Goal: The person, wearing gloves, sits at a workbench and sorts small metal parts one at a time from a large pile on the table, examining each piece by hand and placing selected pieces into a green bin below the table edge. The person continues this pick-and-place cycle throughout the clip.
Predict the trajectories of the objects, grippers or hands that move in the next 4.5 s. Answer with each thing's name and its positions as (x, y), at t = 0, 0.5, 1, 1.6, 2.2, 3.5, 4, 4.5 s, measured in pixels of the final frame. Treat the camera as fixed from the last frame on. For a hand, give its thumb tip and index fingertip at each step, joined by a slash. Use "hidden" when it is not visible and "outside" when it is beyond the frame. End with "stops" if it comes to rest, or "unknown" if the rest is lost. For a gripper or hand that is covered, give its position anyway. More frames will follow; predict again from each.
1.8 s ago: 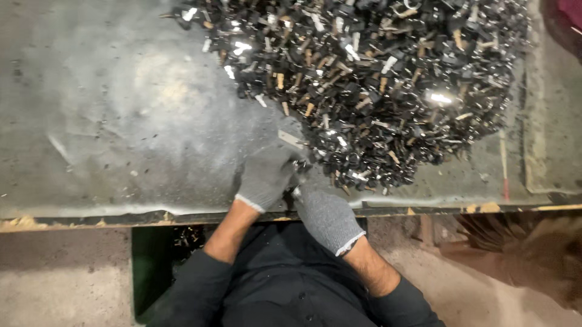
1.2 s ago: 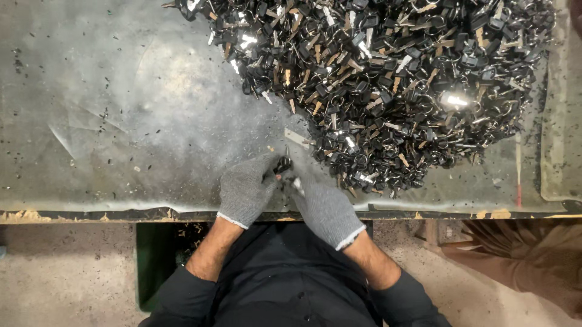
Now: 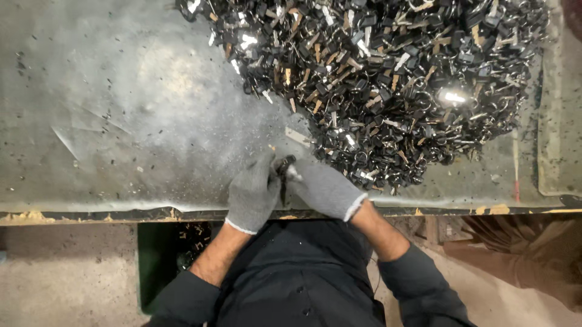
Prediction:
black-headed keys on a ring: (285, 166) (289, 171) (291, 170) (293, 160) (292, 158) (279, 167) (292, 177) (289, 170)
left hand: (273, 176)/(277, 158) (279, 183)/(275, 185) (287, 197)/(273, 198) (287, 179)/(283, 164) (280, 178)/(282, 169) (279, 180)/(286, 163) (283, 185)/(276, 184) (284, 187)/(278, 186)
right hand: (293, 184)/(299, 177) (299, 187)/(306, 178) (299, 185)/(306, 174) (311, 186)/(318, 175) (304, 187)/(304, 175) (293, 185)/(300, 175) (307, 190)/(312, 186) (302, 186)/(313, 178)

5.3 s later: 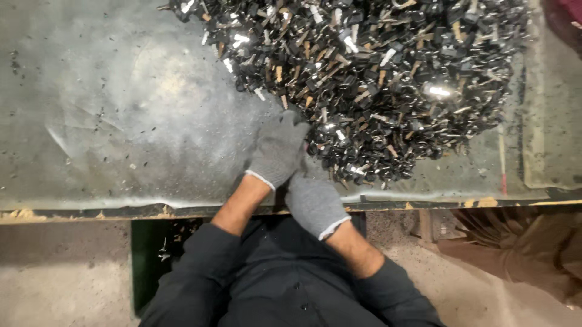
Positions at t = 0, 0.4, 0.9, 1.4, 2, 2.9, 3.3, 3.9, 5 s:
black-headed keys on a ring: (298, 118) (286, 160) (282, 159) (286, 157) (277, 157) (288, 167) (288, 163) (270, 159) (290, 157)
left hand: (307, 143)/(304, 132) (281, 170)/(280, 156) (270, 170)/(272, 165) (271, 172)/(273, 163) (272, 174)/(274, 159) (274, 174)/(271, 169) (273, 177)/(282, 162) (255, 171)/(251, 148) (277, 173)/(276, 164)
right hand: (290, 194)/(298, 180) (304, 183)/(307, 170) (293, 177)/(299, 171) (293, 176)/(299, 166) (291, 176)/(299, 169) (296, 187)/(301, 178) (294, 187)/(298, 178) (293, 183)/(302, 172) (293, 180)/(299, 170)

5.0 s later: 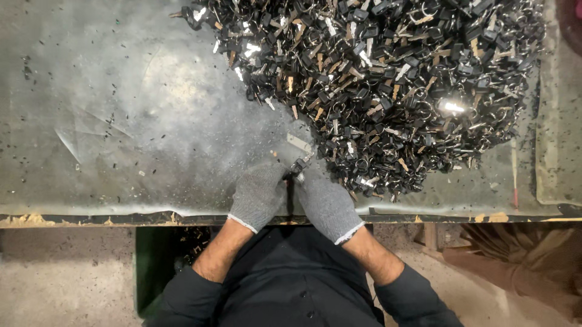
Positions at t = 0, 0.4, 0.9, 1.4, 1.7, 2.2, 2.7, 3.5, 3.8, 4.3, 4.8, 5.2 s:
black-headed keys on a ring: (298, 166) (299, 165) (295, 161) (286, 163) (293, 174) (295, 174) hidden hidden hidden hidden hidden hidden
left hand: (285, 183)/(285, 173) (284, 182)/(284, 177) (284, 183)/(289, 171) (282, 184)/(293, 172) (282, 184)/(280, 174) (288, 189)/(284, 187) (318, 164)/(304, 160) (288, 180)/(284, 168) (286, 178)/(281, 168) (283, 175)/(284, 165) stops
right hand: (300, 189)/(307, 179) (306, 189)/(311, 182) (307, 188)/(308, 180) (302, 189)/(306, 181) (307, 194)/(314, 183) (305, 189)/(313, 184) (304, 203)/(310, 193) (307, 203)/(308, 193) (296, 187)/(303, 176) (300, 184)/(309, 179) (308, 186)/(307, 178) (303, 188)/(304, 179)

